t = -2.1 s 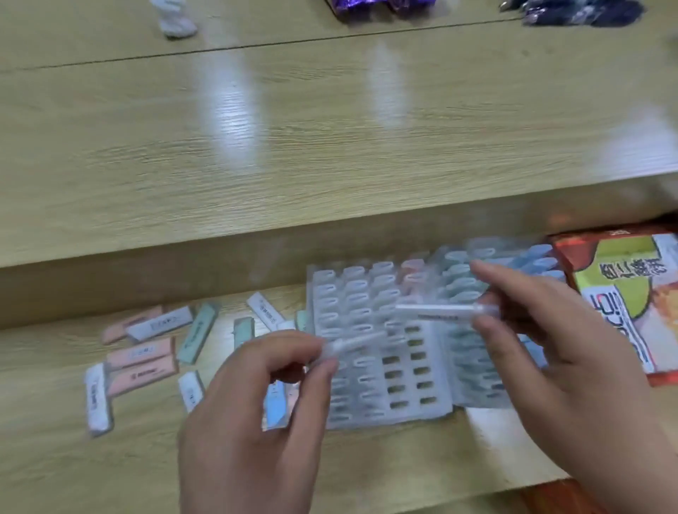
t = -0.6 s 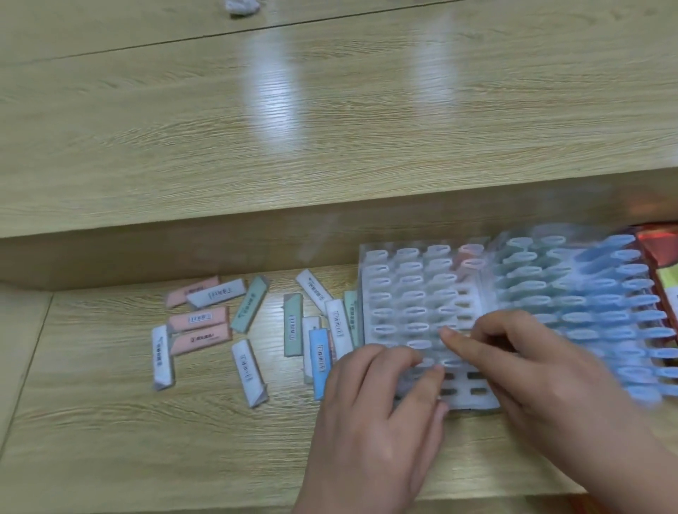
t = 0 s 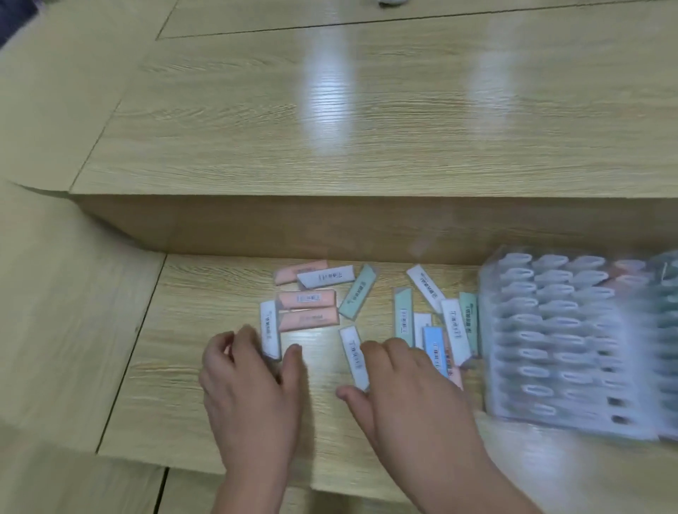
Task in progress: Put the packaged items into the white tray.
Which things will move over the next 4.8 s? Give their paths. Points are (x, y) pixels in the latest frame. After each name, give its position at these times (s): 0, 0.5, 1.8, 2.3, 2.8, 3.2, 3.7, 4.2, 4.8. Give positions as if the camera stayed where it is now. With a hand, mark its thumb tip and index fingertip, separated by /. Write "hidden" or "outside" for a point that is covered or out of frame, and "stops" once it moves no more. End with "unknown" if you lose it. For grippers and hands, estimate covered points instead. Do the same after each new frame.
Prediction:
white eraser: (270, 330) (323, 332) hidden hidden hidden hidden hidden hidden hidden
white eraser: (355, 357) (466, 381) (603, 398) hidden hidden hidden hidden hidden hidden
pink eraser: (308, 318) (308, 318) (308, 318) (308, 318) (316, 332) (406, 298) outside (668, 304) (656, 308)
pink eraser: (307, 299) (307, 299) (307, 299) (307, 299) (320, 306) (576, 286) outside (658, 292) (648, 294)
left hand: (293, 353)/(254, 336) (317, 341)/(317, 321) (629, 425)/(629, 419) (353, 339)/(344, 314) (313, 337)/(298, 332) (395, 297)/(404, 293) outside (655, 314)/(640, 320) (467, 295)/(457, 281)
right hand: (342, 385)/(368, 371) (507, 399)/(480, 370) (669, 421)/(632, 394) (452, 357)/(431, 333) (337, 299)/(336, 294) (551, 292)/(538, 261) outside (655, 300)/(650, 286) (570, 296)/(544, 275)

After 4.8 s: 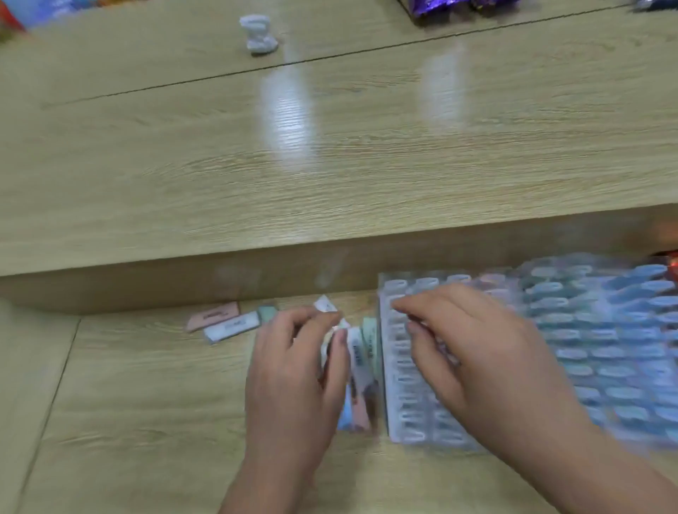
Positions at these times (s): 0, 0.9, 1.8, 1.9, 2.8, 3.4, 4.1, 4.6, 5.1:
pink eraser: (213, 316) (207, 338) (386, 340) (480, 353) hidden hidden (509, 360) stops
white eraser: (326, 306) (326, 306) (326, 306) (326, 306) (326, 306) (326, 306) (312, 324) (601, 333) (515, 370)
white eraser: (325, 371) (325, 371) (325, 371) (325, 371) (325, 371) (325, 371) (242, 367) (481, 376) hidden
pink eraser: (360, 408) (343, 361) (542, 334) (627, 320) (500, 329) (502, 335) (505, 342) stops
left hand: (337, 332)/(337, 315) (189, 375)/(195, 368) (387, 333)/(373, 320) (468, 358)/(462, 323) (513, 363)/(520, 346) (322, 370)/(323, 352) (227, 375)/(227, 362) (545, 403)/(493, 397) (516, 388)/(521, 390)
right hand: (417, 325)/(399, 305) (309, 437)/(319, 404) (605, 328)/(573, 280) (676, 314)/outside (527, 339)/(514, 328) (403, 354)/(384, 333) (329, 355)/(306, 326) (644, 345)/(649, 308) (543, 374)/(534, 365)

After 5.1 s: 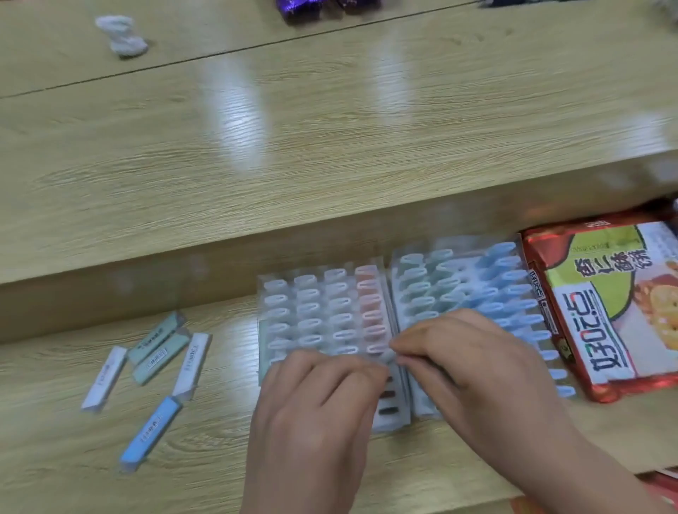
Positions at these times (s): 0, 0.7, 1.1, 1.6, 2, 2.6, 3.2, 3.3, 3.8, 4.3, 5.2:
white eraser: (104, 378) (104, 378) (107, 372) (91, 368) (345, 417) (386, 402) hidden hidden hidden hidden hidden
green eraser: (161, 357) (161, 357) (161, 357) (161, 357) (161, 357) (161, 357) (161, 357) (161, 357) (161, 357) (161, 357) (284, 322)
white eraser: (389, 356) (371, 358) hidden hidden hidden hidden hidden hidden hidden hidden hidden
white eraser: (191, 365) (191, 365) (181, 388) (208, 317) (404, 390) (400, 391) hidden hidden hidden hidden hidden
blue eraser: (149, 431) (149, 431) (149, 431) (149, 431) (149, 431) (149, 431) (149, 431) (149, 431) (149, 431) (154, 423) (143, 377)
left hand: (375, 375)/(378, 376) (347, 407)/(341, 366) (101, 386)/(91, 373) (94, 382)/(73, 362) (323, 419)/(330, 402) (386, 418)/(393, 409) (398, 415)/(402, 416) (382, 415)/(394, 400) (386, 421)/(392, 422) (131, 435)/(123, 412) (95, 403)/(110, 371)
right hand: (400, 358)/(394, 350) (394, 356)/(356, 332) (204, 394)/(172, 386) (188, 331)/(180, 308) (426, 392)/(423, 364) (407, 395)/(404, 384) (405, 396)/(400, 392) (406, 394)/(399, 388) (413, 394)/(401, 382) (202, 410)/(161, 393) (310, 308)/(293, 295)

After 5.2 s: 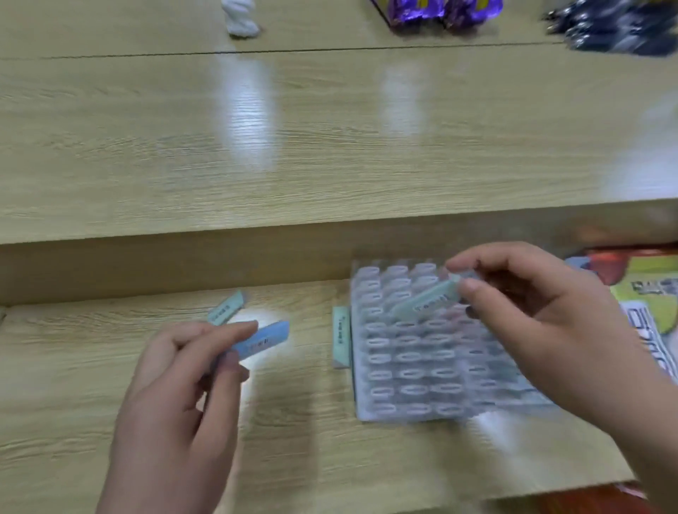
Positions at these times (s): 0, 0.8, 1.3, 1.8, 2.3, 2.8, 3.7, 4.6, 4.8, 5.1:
green eraser: (225, 309) (225, 309) (225, 309) (225, 309) (225, 309) (225, 309) (219, 309) (287, 269) (459, 233) (583, 227)
green eraser: (429, 299) (607, 389) (560, 392) hidden hidden hidden hidden hidden hidden hidden
blue eraser: (257, 341) (555, 331) (566, 292) (562, 277) (552, 287) (544, 281) hidden hidden hidden hidden
green eraser: (341, 336) hidden hidden hidden hidden hidden (328, 327) (381, 304) (567, 265) (581, 241)
left hand: (232, 358)/(258, 328) (573, 329)/(590, 308) (580, 288)/(599, 270) (581, 274)/(581, 265) (566, 284)/(563, 276) (540, 310)/(545, 275) (206, 325)/(203, 309) (299, 284)/(301, 264) (466, 237)/(472, 213) (576, 232)/(599, 218)
right hand: (463, 287)/(449, 273) (633, 383)/(612, 369) (576, 394)/(561, 379) (594, 396)/(567, 380) (608, 382)/(559, 377) (610, 384)/(552, 384) (278, 361)/(294, 331) (409, 308)/(385, 307) (594, 260)/(592, 231) (611, 244)/(632, 221)

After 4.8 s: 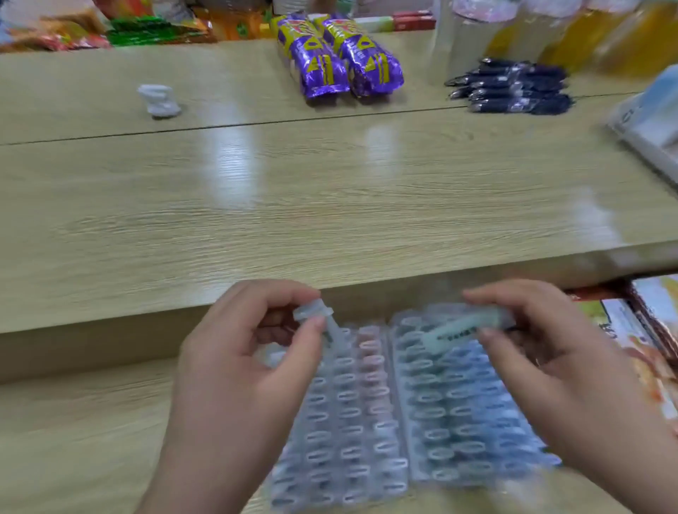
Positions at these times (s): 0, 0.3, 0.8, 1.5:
green eraser: (321, 321) (458, 297) (461, 323) hidden
green eraser: (464, 330) (501, 294) (477, 308) hidden
left hand: (330, 323)/(325, 303) (464, 299)/(476, 288) (462, 323)/(465, 314) (459, 350)/(460, 326)
right hand: (476, 331)/(461, 306) (512, 302)/(520, 284) (484, 313)/(474, 300) (494, 322)/(463, 309)

